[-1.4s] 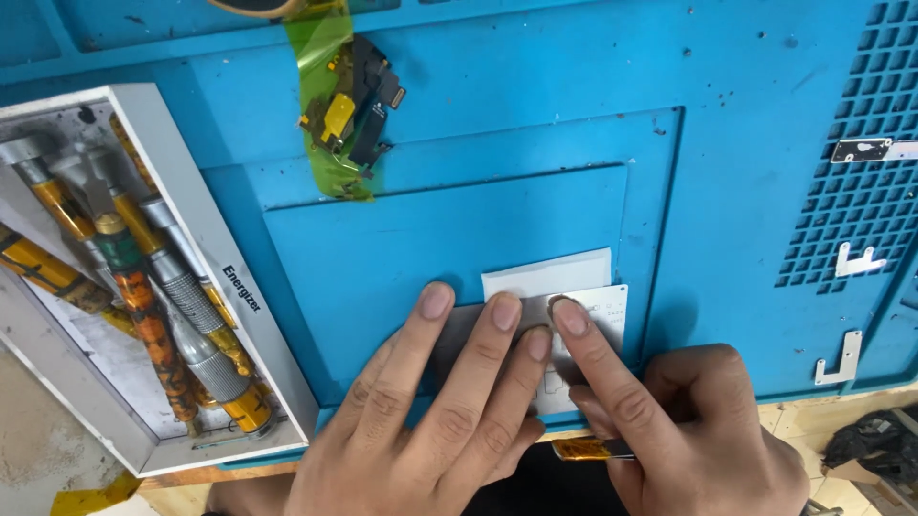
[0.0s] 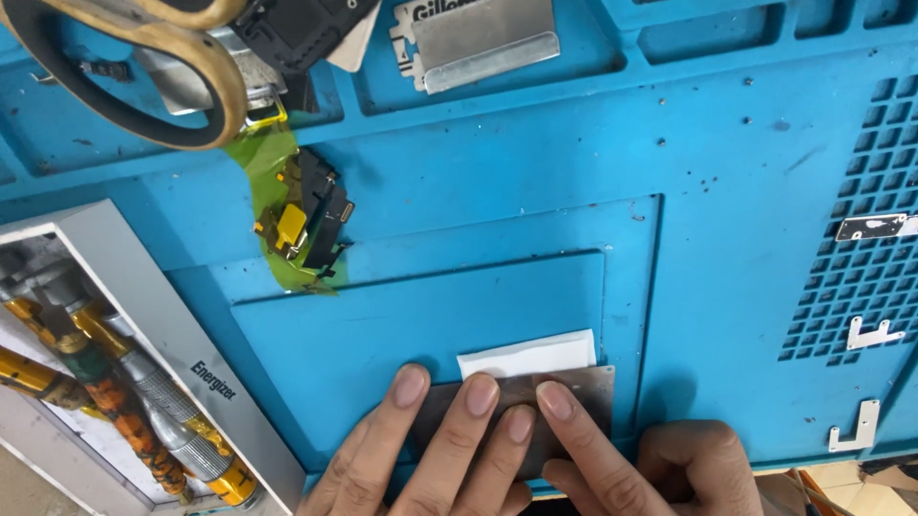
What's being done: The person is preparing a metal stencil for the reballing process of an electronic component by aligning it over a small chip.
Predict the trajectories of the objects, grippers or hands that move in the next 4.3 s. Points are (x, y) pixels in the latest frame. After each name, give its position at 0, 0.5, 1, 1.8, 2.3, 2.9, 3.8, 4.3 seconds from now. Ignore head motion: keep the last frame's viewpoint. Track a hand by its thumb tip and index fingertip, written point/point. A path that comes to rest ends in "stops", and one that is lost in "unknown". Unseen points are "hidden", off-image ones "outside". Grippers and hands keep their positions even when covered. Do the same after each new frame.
metal tweezers wrapped in amber tape: hidden hidden hidden outside outside hidden (111, 454) outside
square metal reballing stencil: (519, 423) (523, 423) (523, 424) (520, 423) (525, 476) outside outside outside
left hand: (534, 494)/(526, 414) (534, 492)/(527, 411) (534, 493)/(526, 410) (539, 513)/(524, 417) outside outside outside outside
right hand: (579, 450)/(572, 391) (585, 447)/(577, 387) (586, 444)/(579, 384) (564, 450)/(580, 378) outside unknown

